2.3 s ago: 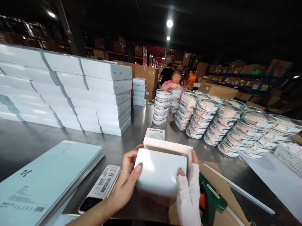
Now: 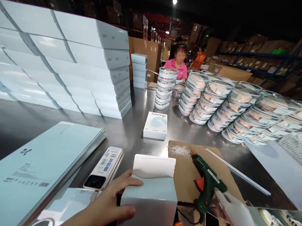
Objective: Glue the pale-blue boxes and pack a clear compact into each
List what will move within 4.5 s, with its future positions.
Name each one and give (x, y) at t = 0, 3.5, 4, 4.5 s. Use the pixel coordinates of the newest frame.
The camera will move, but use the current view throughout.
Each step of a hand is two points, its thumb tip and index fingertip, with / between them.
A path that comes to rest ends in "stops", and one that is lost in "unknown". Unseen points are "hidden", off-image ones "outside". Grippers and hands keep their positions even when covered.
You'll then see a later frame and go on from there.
pale-blue box: (150, 198) hidden (146, 176) (147, 167)
green hot glue gun: (208, 180) (205, 171) stops
clear oval compact: (168, 73) hidden (145, 174) (143, 156)

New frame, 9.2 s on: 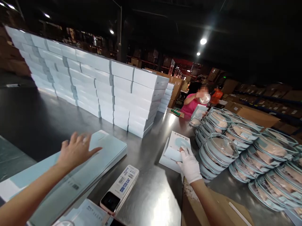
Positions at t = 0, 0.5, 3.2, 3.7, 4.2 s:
pale-blue box: (73, 173) (78, 174) outside outside outside
left hand: (102, 144)/(97, 141) (86, 137)/(76, 134) outside/(159, 213) outside/(150, 210) outside/(147, 221)
right hand: (180, 160)/(177, 150) (179, 181)/(180, 172) unknown

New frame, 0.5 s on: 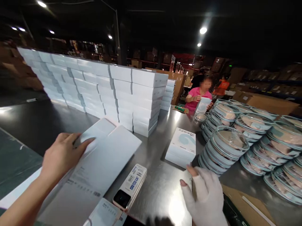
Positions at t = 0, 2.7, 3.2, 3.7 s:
pale-blue box: (90, 173) (169, 221) outside outside
green hot glue gun: (232, 213) hidden hidden outside
left hand: (94, 139)/(86, 137) outside/(168, 208) outside/(159, 204) outside/(157, 215)

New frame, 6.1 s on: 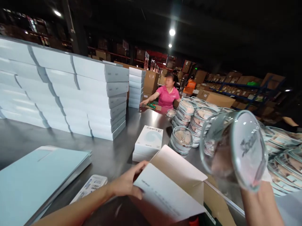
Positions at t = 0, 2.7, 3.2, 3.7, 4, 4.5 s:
pale-blue box: (171, 188) (142, 192) (139, 197) (134, 201) (132, 202) (151, 192)
left hand: (142, 202)/(155, 170) (133, 198)/(138, 175) (116, 221)/(133, 190) (114, 214)/(116, 182) (119, 207)/(125, 206) (122, 182)/(124, 171)

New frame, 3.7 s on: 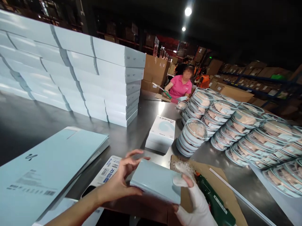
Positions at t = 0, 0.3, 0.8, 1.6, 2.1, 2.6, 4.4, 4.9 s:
pale-blue box: (157, 183) (155, 183) (170, 177) (166, 122) stops
pale-blue box: (47, 166) (47, 166) (47, 166) (47, 166) (39, 172) (116, 191) (152, 209) (156, 206)
green hot glue gun: (213, 202) (213, 202) (213, 202) (213, 202) (213, 202) (213, 202) (243, 215) (222, 220)
left hand: (140, 191)/(140, 165) (142, 186)/(148, 186) (144, 165)/(143, 156) (89, 130)/(86, 124) (38, 137)/(18, 140) (124, 186)/(130, 169) (136, 223)/(145, 194) outside/(156, 198)
right hand: (176, 201)/(178, 178) (172, 201)/(164, 193) (171, 192)/(170, 179) (170, 132)/(167, 122) (162, 157)/(165, 148) (159, 210)/(152, 196) outside/(229, 213) unknown

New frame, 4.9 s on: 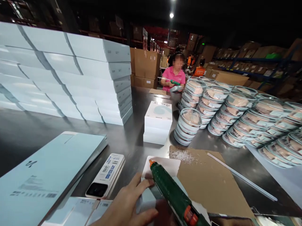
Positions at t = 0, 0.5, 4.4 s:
pale-blue box: (158, 191) (152, 195) (157, 182)
green hot glue gun: (218, 195) (200, 202) (209, 182)
clear oval compact: (191, 118) (191, 118) (153, 178)
left hand: (154, 209)/(156, 184) (140, 202)/(143, 179) (132, 184)/(146, 170)

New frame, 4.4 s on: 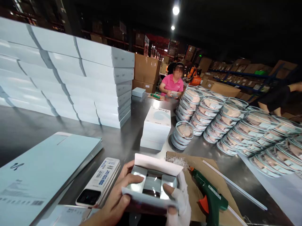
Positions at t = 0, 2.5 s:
pale-blue box: (153, 188) (155, 180)
left hand: (129, 191)/(143, 176) (139, 195)/(150, 174)
right hand: (170, 204)/(167, 178) (196, 197)/(209, 165)

